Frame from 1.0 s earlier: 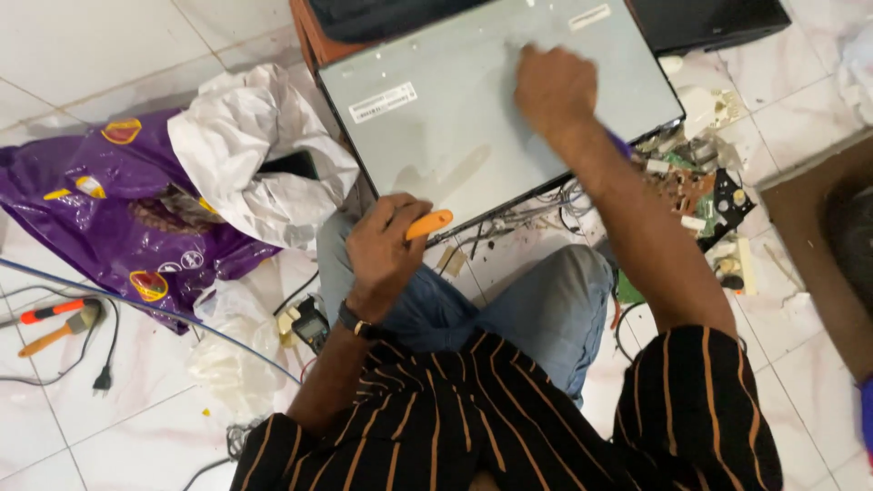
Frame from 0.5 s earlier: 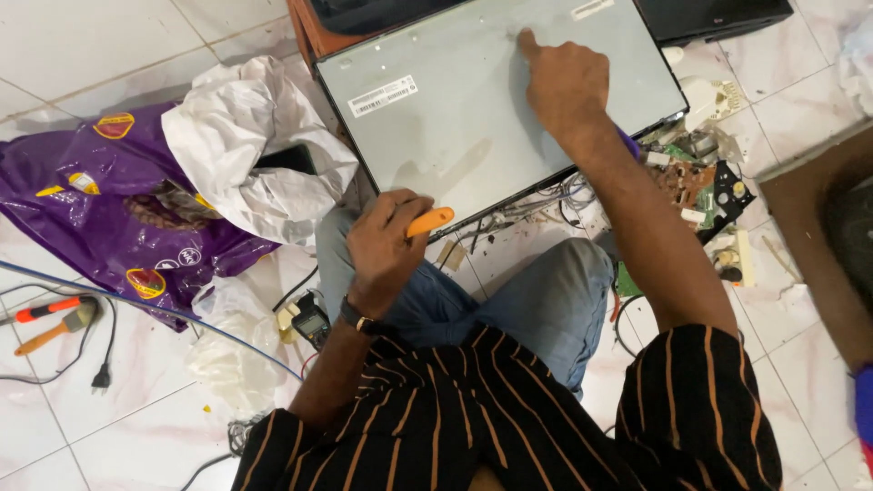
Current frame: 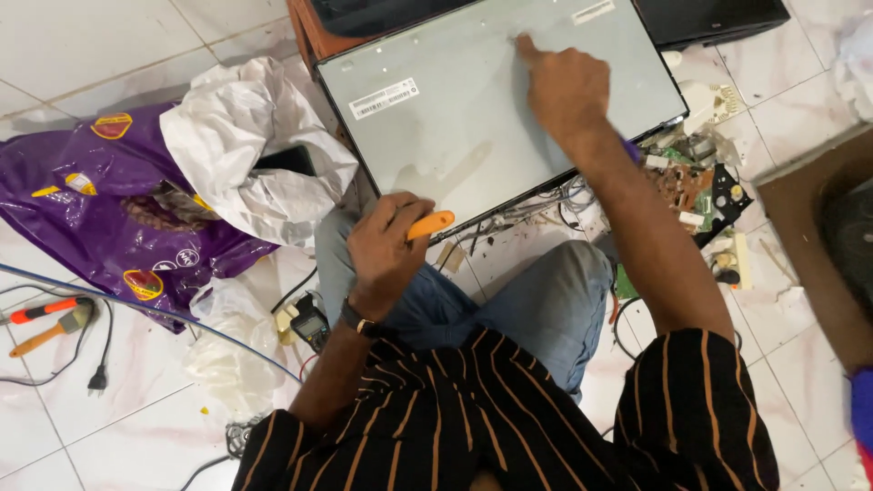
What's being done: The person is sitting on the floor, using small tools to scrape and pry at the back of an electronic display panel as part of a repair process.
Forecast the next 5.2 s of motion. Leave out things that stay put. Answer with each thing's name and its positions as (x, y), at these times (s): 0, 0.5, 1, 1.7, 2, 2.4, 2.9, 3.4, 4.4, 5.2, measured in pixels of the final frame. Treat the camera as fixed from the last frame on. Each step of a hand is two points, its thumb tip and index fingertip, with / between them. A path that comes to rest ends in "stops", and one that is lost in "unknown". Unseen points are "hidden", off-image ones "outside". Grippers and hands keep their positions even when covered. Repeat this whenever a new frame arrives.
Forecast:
small brush with orange plastic handle: (419, 228) (418, 228) (418, 227) (418, 225) (419, 229) (421, 229) (421, 228) (416, 230) (411, 187) (554, 53)
purple-handled blade tool: (630, 149) hidden hidden hidden hidden hidden hidden hidden (595, 322) (596, 354)
left hand: (421, 227)/(428, 202) (424, 224)/(427, 202) (422, 221)/(427, 200) (423, 222)/(428, 202) (427, 218)/(427, 202) (427, 223)/(431, 204) (427, 226)/(432, 204) (425, 220)/(427, 204) (447, 184)/(440, 162) (558, 65)/(560, 60)
right hand: (546, 62)/(529, 31) (552, 68)/(537, 34) (550, 65)/(535, 33) (541, 63)/(523, 26) (545, 67)/(523, 29) (537, 60)/(523, 22) (543, 58)/(532, 23) (568, 57)/(561, 17) (598, 256)/(583, 237) (618, 295)/(600, 280)

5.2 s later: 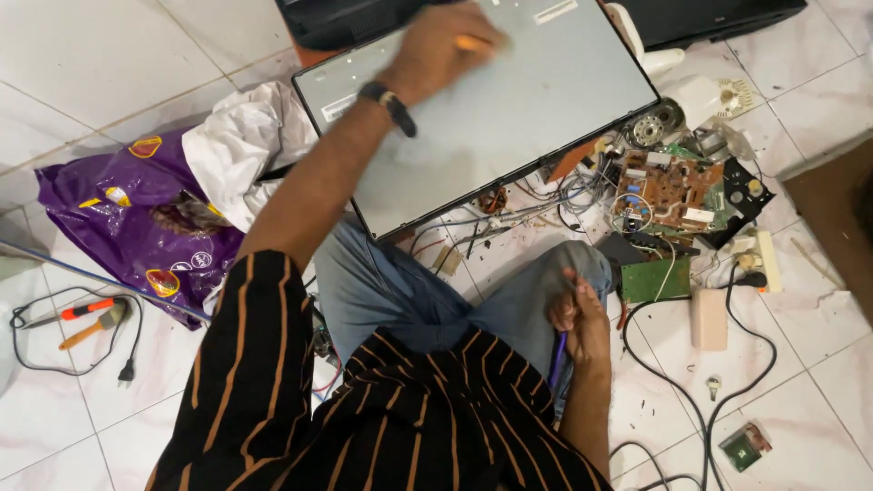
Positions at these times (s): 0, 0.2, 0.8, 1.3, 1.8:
small brush with orange plastic handle: (477, 45) (419, 46) (479, 211) (469, 128) (360, 198)
purple-handled blade tool: (561, 346) (556, 342) (526, 314) (530, 357) (523, 329)
left hand: (483, 56)/(484, 51) (437, 58)/(438, 45) (470, 212)/(509, 204) (482, 147)/(492, 120) (403, 185)/(418, 176)
right hand: (582, 286)/(566, 271) (576, 282)/(559, 268) (517, 300)/(513, 291) (484, 329)/(483, 323) (512, 323)/(513, 320)

